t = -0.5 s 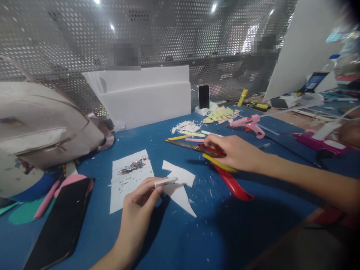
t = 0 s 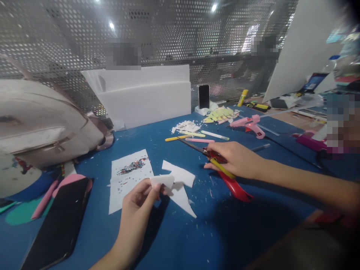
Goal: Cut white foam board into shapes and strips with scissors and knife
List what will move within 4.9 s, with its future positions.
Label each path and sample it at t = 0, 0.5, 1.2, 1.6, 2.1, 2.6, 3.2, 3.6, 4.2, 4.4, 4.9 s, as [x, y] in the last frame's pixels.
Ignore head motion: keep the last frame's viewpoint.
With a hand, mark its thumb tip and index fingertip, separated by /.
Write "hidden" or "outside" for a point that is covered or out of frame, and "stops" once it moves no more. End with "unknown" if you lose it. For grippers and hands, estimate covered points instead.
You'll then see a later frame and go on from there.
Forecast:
scissors with red and yellow handles: [206, 153] [205, 166] [199, 183] [199, 183] [199, 163] [184, 175] [184, 175] [183, 175] [183, 141] [186, 139] [181, 161]
small white foam board piece: [163, 181] [163, 182] [167, 191] [167, 190] [168, 188] [169, 190] [162, 183] [160, 183] [159, 181] [156, 183] [150, 177]
left hand: [159, 183]/[162, 194] [162, 185]/[165, 194] [164, 193]/[171, 194] [163, 193]/[169, 197] [164, 189]/[168, 197] [165, 189]/[166, 197] [161, 181]/[158, 184] [156, 180]/[152, 181] [161, 185]/[155, 179] [161, 184]/[157, 184] [164, 180]/[148, 178]
right hand: [205, 168]/[211, 159] [202, 186]/[211, 169] [204, 197]/[209, 175] [205, 198]/[211, 177] [201, 175]/[209, 163] [191, 168]/[194, 166] [189, 136]/[183, 132] [204, 184]/[202, 173] [187, 152]/[194, 147] [185, 161]/[193, 149] [182, 176]/[196, 163]

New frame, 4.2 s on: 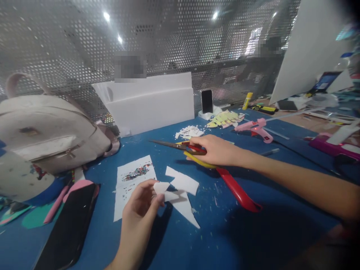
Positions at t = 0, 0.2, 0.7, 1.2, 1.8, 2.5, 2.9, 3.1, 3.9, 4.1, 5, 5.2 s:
scissors with red and yellow handles: [186, 148] [188, 146] [184, 168] [181, 173] [181, 180] [181, 173] [179, 182] [179, 184] [179, 186] [179, 185] [183, 166] [183, 167]
small white foam board piece: [161, 188] [159, 190] [153, 183] [155, 186] [168, 194] [147, 188] [149, 195] [152, 197] [151, 193] [151, 192] [147, 183] [149, 184]
left hand: [163, 192]/[158, 186] [164, 191]/[160, 191] [167, 187]/[151, 185] [167, 190]/[153, 187] [170, 195]/[166, 191] [158, 186]/[165, 191] [157, 190]/[176, 195] [160, 194]/[182, 198] [154, 191]/[177, 196] [152, 190]/[170, 196] [149, 184]/[157, 205] [151, 185]/[160, 208]
right hand: [190, 158]/[197, 153] [187, 168]/[196, 155] [185, 183]/[199, 169] [184, 189]/[198, 174] [184, 196]/[196, 180] [187, 187]/[197, 173] [184, 197]/[196, 184] [182, 202]/[196, 188] [179, 202]/[194, 195] [179, 202]/[195, 195] [182, 182]/[198, 174] [185, 188]/[197, 171]

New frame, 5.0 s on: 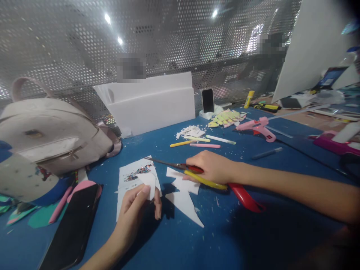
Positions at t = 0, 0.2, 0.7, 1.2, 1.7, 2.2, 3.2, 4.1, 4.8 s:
scissors with red and yellow handles: [183, 167] [184, 167] [183, 178] [183, 179] [184, 180] [184, 180] [206, 123] [202, 125] [187, 167]
small white foam board piece: [148, 184] [150, 186] [154, 192] [154, 192] [153, 193] [153, 193] [158, 192] [167, 203] hidden
left hand: [150, 185]/[158, 207] [152, 186]/[161, 209] [156, 191]/[164, 218] [156, 193]/[165, 218] [156, 192]/[164, 219] [155, 194]/[164, 220] [162, 196]/[173, 211] [171, 208]/[181, 224] outside/[206, 262]
right hand: [183, 182]/[199, 175] [186, 189]/[198, 172] [187, 196]/[200, 180] [188, 195]/[202, 180] [187, 193]/[201, 181] [187, 192]/[202, 182] [217, 117]/[211, 118] [210, 123]/[204, 121] [198, 169]/[192, 162]

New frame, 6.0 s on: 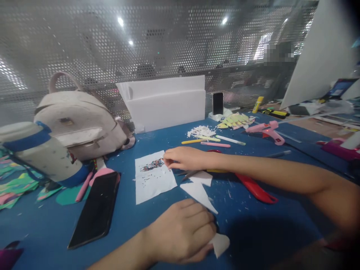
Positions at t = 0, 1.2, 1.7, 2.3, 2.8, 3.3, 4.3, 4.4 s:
scissors with red and yellow handles: [190, 174] [202, 166] [203, 167] [207, 145] [207, 170] stops
small white foam board piece: [220, 244] [175, 172] [183, 175] [183, 176] [177, 168] stops
left hand: [215, 245]/[219, 236] [182, 173]/[183, 176] [184, 176]/[181, 180] [180, 176]/[178, 175] [176, 167]/[175, 171] [175, 165]/[173, 168] stops
right hand: [171, 168]/[173, 169] [214, 160]/[211, 159] [219, 167]/[209, 163] [214, 156]/[211, 150] [214, 178]/[213, 177] [217, 181]/[217, 177] [213, 190]/[218, 182] [215, 192]/[218, 184]

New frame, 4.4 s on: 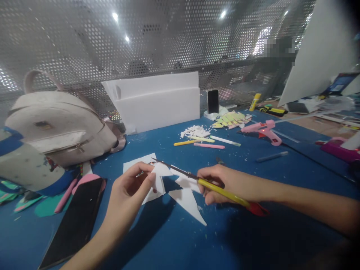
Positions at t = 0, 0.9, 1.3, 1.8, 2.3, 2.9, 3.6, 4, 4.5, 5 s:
scissors with red and yellow handles: [197, 178] [195, 188] [195, 189] [194, 190] [194, 190] [195, 195] [195, 189] [196, 186] [200, 165] [197, 160]
small white foam board piece: [160, 175] [162, 181] [162, 181] [158, 182] [159, 183] [162, 188] [158, 181] [154, 181] [155, 177] [160, 174]
left hand: [157, 172]/[155, 177] [159, 178]/[157, 184] [160, 178]/[159, 181] [165, 178]/[159, 188] [165, 179]/[160, 190] [169, 184]/[161, 196] [165, 179]/[158, 190] [160, 175]/[158, 182] [159, 174]/[156, 183] [164, 180]/[162, 169]
right hand: [200, 205]/[206, 193] [195, 207]/[203, 205] [195, 206]/[206, 204] [193, 207]/[205, 205] [196, 221]/[201, 202] [194, 214]/[204, 210] [196, 209]/[208, 204] [196, 204]/[208, 199] [197, 175]/[210, 174] [205, 163]/[203, 160]

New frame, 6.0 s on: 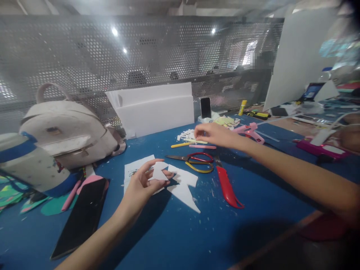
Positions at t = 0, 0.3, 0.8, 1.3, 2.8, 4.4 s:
small white foam board piece: [159, 172] [159, 171] [156, 166] [167, 177] [162, 225] hidden
red utility knife: [227, 186] [227, 186] [227, 186] [227, 186] [260, 172] [209, 203]
left hand: [170, 178]/[163, 162] [167, 176]/[162, 163] [159, 168]/[157, 169] [163, 183]/[166, 173] [178, 197]/[179, 200] unknown
right hand: [199, 140]/[198, 141] [197, 133]/[194, 133] [207, 164]/[205, 161] [206, 165]/[206, 161] [234, 176]/[227, 169] [208, 208]/[203, 209]

